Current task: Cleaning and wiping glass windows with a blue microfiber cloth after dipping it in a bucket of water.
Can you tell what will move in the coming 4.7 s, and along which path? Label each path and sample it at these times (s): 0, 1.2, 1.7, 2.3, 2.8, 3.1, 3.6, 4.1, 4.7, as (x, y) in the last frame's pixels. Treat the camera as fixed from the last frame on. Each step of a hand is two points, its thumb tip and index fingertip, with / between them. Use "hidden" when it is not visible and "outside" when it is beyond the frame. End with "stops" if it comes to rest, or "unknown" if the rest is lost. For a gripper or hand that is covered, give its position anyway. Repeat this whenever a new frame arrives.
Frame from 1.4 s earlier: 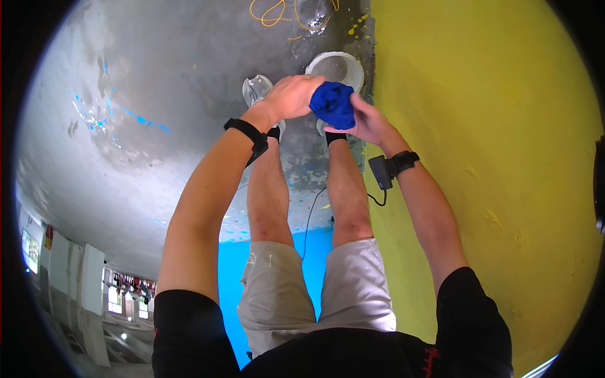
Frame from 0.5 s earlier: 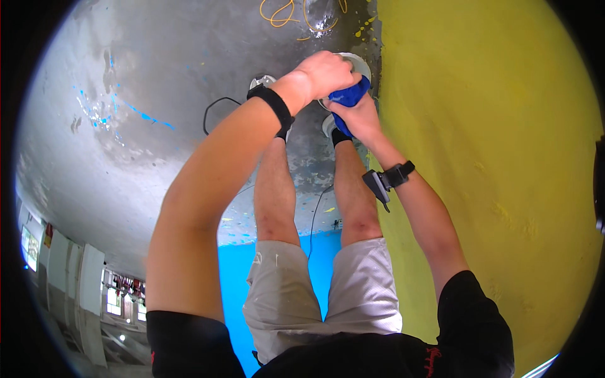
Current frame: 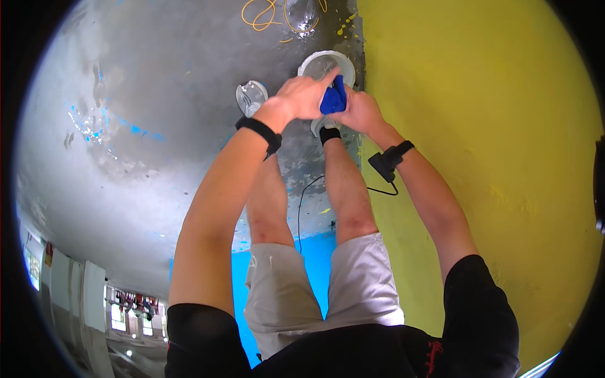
blue microfiber cloth: (334, 98) (331, 105) (333, 89) (332, 84) (330, 88) (331, 92) (318, 90) (323, 74) (433, 307)
left hand: (312, 110)/(325, 87) (309, 105)/(336, 82) (311, 94)/(329, 74) (318, 95)/(321, 79) (315, 99)/(318, 80) (313, 103)/(317, 82) (306, 99)/(306, 82) (312, 89)/(318, 59) unknown
right hand: (328, 113)/(338, 93) (314, 121)/(313, 112) (326, 106)/(336, 100) (334, 96)/(339, 88) (332, 102)/(335, 76) (325, 107)/(330, 64) (323, 96)/(329, 84) (325, 92)/(337, 67) unknown

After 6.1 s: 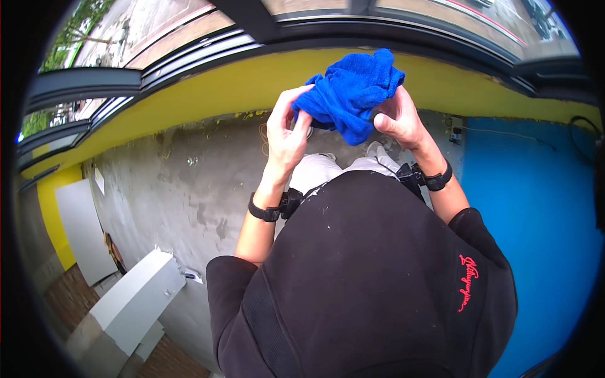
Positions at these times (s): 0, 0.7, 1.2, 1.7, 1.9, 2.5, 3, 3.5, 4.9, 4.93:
blue microfiber cloth: (350, 93) (431, 118) (472, 115) (461, 104) (468, 101) (511, 134) (487, 110) (491, 102) (466, 116) (467, 115)
left hand: (311, 106)/(310, 88) (445, 106)/(439, 96) (454, 118)/(450, 99) (408, 95)/(408, 87) (415, 91)/(411, 85) (441, 133)/(441, 113) (471, 110)/(462, 98) (493, 94)/(486, 74) (436, 90)/(419, 69) (435, 86)/(418, 67)
right hand: (376, 122)/(361, 70) (441, 127)/(443, 95) (485, 120)/(483, 105) (501, 103)/(504, 97) (505, 98)/(503, 94) (520, 121)/(517, 99) (526, 103)/(521, 91) (499, 108)/(504, 99) (513, 119)/(519, 112) (514, 120)/(521, 113)

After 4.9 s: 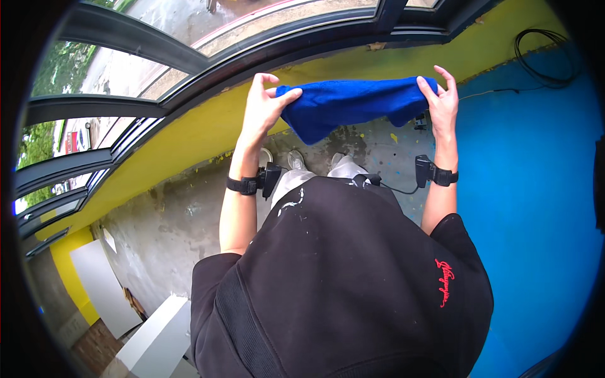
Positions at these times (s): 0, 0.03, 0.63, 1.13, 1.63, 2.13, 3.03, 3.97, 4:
blue microfiber cloth: (352, 102) (352, 101) (353, 98) (350, 100) (335, 106) (330, 104) (325, 105) (327, 110) (328, 110)
left hand: (301, 93)/(283, 82) (297, 91)/(279, 80) (265, 102)/(264, 94) (258, 101)/(258, 85) (256, 114)/(251, 97) (248, 120)/(249, 109) (244, 108)/(244, 105) (255, 100)/(251, 97) (261, 99)/(257, 96)
right hand: (422, 79)/(434, 68) (424, 80)/(437, 67) (435, 75)/(443, 57) (442, 67)/(441, 63) (424, 73)/(428, 55) (416, 84)/(420, 63) (414, 88)/(423, 82) (387, 81)/(386, 81) (379, 82)/(379, 82)

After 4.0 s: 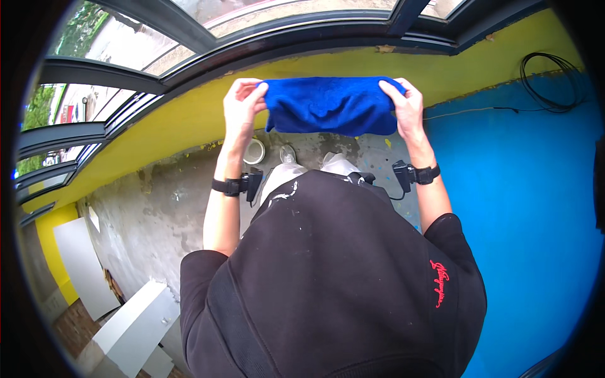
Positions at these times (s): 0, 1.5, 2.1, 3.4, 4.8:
blue microfiber cloth: (330, 105) (324, 105) (338, 118) (309, 124) (334, 95)
left hand: (265, 85)/(261, 82) (317, 125)/(312, 94) (312, 129)/(312, 113) (324, 109)/(317, 105) (287, 109)/(284, 107)
right hand: (384, 83)/(384, 84) (338, 99)/(332, 90) (363, 98)/(355, 94) (314, 130)/(308, 94) (391, 83)/(392, 82)

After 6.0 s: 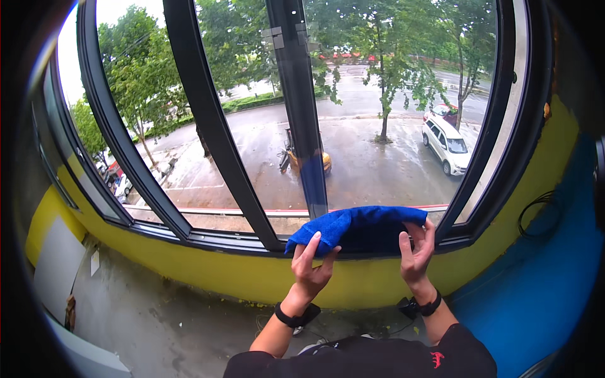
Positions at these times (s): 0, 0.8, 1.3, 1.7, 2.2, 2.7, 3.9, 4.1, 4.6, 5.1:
blue microfiber cloth: (357, 230) (333, 220) (331, 224) (331, 224) (332, 214) (331, 218) (333, 222) stops
left hand: (335, 245)/(317, 232) (318, 235)/(309, 224) (323, 242)/(310, 229) (322, 240)/(306, 227) (326, 222)/(303, 208) (329, 226)/(308, 212) (332, 230)/(314, 220) stops
right hand: (405, 233)/(417, 218) (357, 230)/(394, 213) (352, 229)/(375, 226) (349, 236)/(354, 219) (340, 225)/(356, 206) (339, 226)/(357, 211) (340, 229)/(358, 215) stops

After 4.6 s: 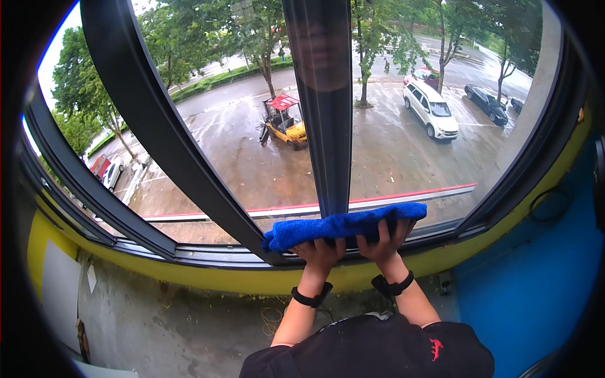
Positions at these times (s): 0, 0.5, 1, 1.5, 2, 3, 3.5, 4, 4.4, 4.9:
blue microfiber cloth: (345, 226) (345, 227) (341, 230) (346, 232) (351, 238) (386, 154) (395, 65) (378, 182) (385, 132) (378, 164)
left hand: (341, 232)/(318, 224) (341, 234)/(317, 227) (338, 235)/(315, 229) (346, 237)/(329, 231) (348, 246)/(329, 240) (387, 164)/(364, 135) (407, 70)/(362, 9) (376, 192)/(345, 171) (390, 145)/(368, 110) (386, 176)/(357, 148)
right hand: (355, 234)/(378, 218) (354, 235)/(376, 221) (353, 237)/(373, 223) (359, 242)/(383, 223) (359, 245)/(377, 231) (403, 168)/(452, 129) (421, 75)/(453, 16) (386, 191)/(411, 159) (405, 141)/(438, 100) (398, 174)/(432, 141)

